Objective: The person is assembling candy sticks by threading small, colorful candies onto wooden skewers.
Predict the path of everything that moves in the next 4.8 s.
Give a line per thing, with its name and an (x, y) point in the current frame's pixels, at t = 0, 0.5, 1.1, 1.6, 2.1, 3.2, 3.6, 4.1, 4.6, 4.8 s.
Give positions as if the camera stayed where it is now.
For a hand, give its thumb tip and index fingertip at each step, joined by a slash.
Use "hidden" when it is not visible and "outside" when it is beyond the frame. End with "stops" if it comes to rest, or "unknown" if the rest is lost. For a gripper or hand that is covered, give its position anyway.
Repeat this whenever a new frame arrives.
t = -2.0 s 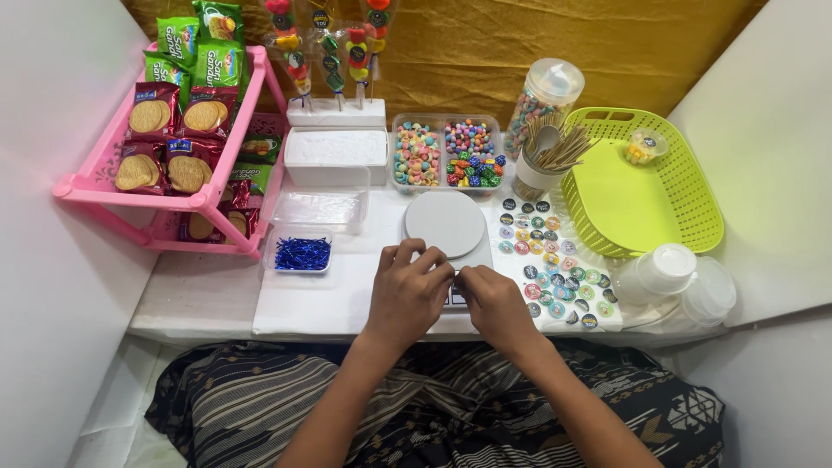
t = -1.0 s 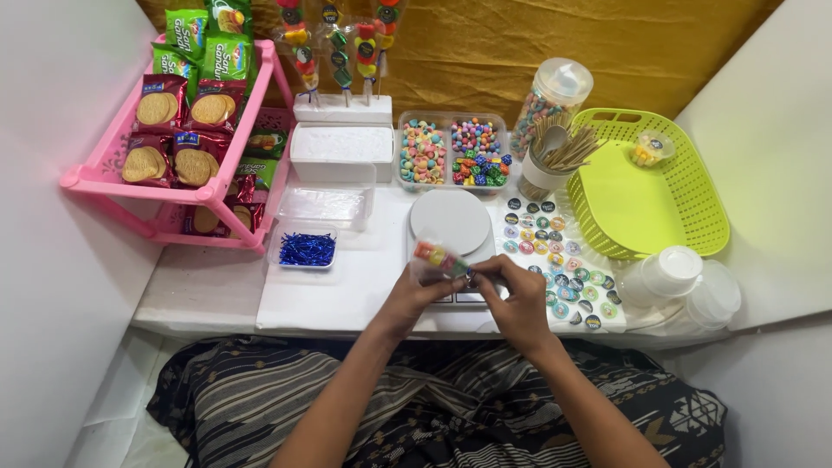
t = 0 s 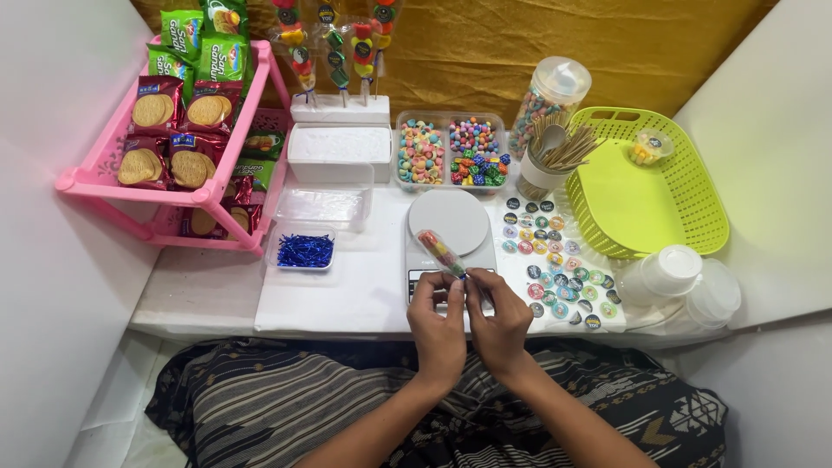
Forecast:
plastic-wrapped candy skewer: (446, 256) (450, 252) (462, 245) (437, 260) (426, 261) (419, 269) (415, 271) (442, 244) (442, 252) (442, 254)
left hand: (461, 287)/(461, 281) (458, 281)/(463, 285) (461, 269)/(463, 269) (422, 241)/(426, 234) (401, 232)/(414, 234) (400, 244)/(403, 245) (391, 244)/(395, 252) (456, 264)/(453, 248) (445, 263)/(446, 255) (447, 266)/(446, 256)
right hand: (467, 285)/(473, 271) (468, 278)/(463, 272) (472, 272)/(467, 266) (453, 286)/(450, 279) (444, 289)/(440, 280) (444, 294)/(438, 287) (442, 295)/(437, 286) (458, 277)/(451, 267) (543, 249)/(541, 240) (554, 270)/(547, 258)

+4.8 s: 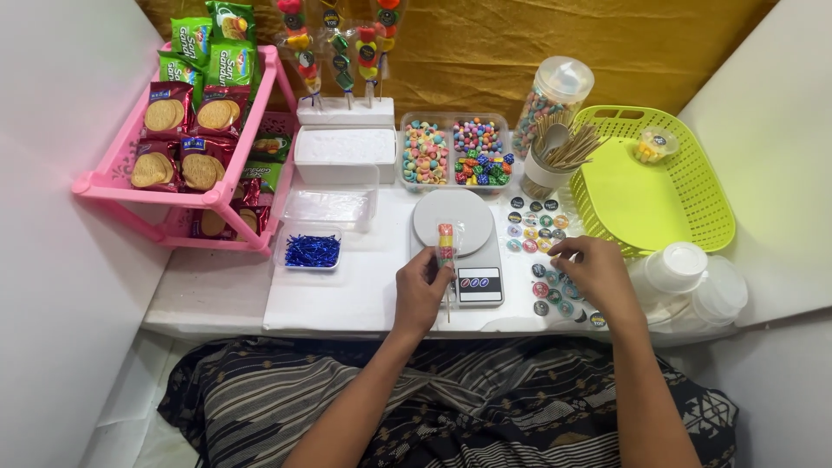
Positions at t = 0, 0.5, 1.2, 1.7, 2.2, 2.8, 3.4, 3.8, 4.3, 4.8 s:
plastic-wrapped candy skewer: (446, 252) (446, 254) (447, 256) (446, 254) (458, 262) (468, 267) stops
round black sticker: (538, 270) (537, 270) (538, 270) (545, 255) hidden hidden hidden hidden hidden hidden
left hand: (451, 264)/(450, 255) (450, 267)/(449, 257) (451, 268)/(451, 258) (447, 268)/(451, 256) (461, 276)/(460, 274) (472, 278)/(467, 286) (472, 274)/(460, 290) stops
right hand: (558, 268)/(551, 256) (539, 279)/(542, 265) (549, 272)/(538, 265) (552, 260)/(544, 252) (471, 270)/(470, 265) (477, 266)/(472, 267) (475, 269)/(468, 271) (476, 268)/(471, 271) (471, 270)/(463, 275) (472, 269)/(463, 270)

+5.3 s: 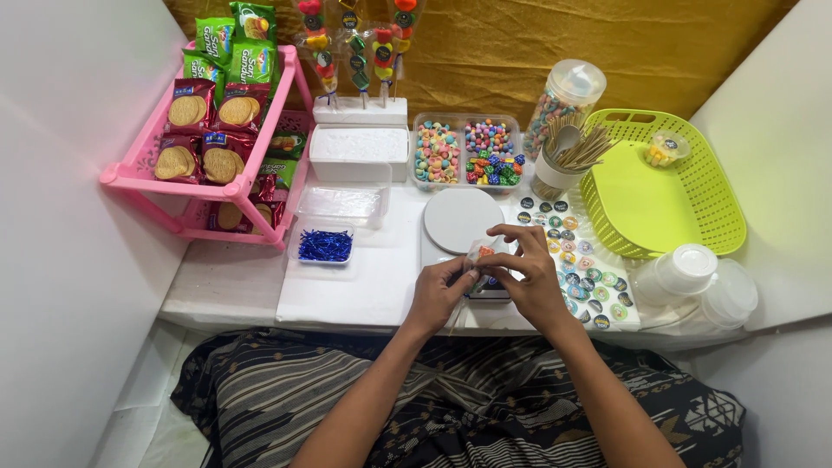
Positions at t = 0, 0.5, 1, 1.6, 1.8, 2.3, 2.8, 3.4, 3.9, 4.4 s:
plastic-wrapped candy skewer: (478, 266) (477, 265) (476, 265) (477, 264) (477, 263) (476, 262) (476, 264) (471, 261) (450, 248) (451, 250)
round black sticker: (477, 265) (477, 263) (478, 264) (478, 261) (477, 261) (474, 260) (474, 261) (471, 259) (451, 241) (451, 243)
left hand: (478, 273)/(472, 288) (478, 270)/(473, 284) (479, 268)/(475, 281) (477, 267)/(475, 281) (476, 268)/(476, 281) (477, 263)/(478, 281) (473, 268)/(478, 279) (472, 266)/(476, 276) (449, 249)/(456, 258) (452, 247)/(452, 261)
right hand: (481, 263)/(475, 264) (486, 259)/(481, 261) (489, 258)/(481, 260) (486, 260)/(481, 260) (479, 267)/(477, 265) (482, 267)/(473, 262) (486, 268)/(474, 261) (489, 265)/(477, 253) (471, 280)/(473, 258) (451, 298)/(454, 278)

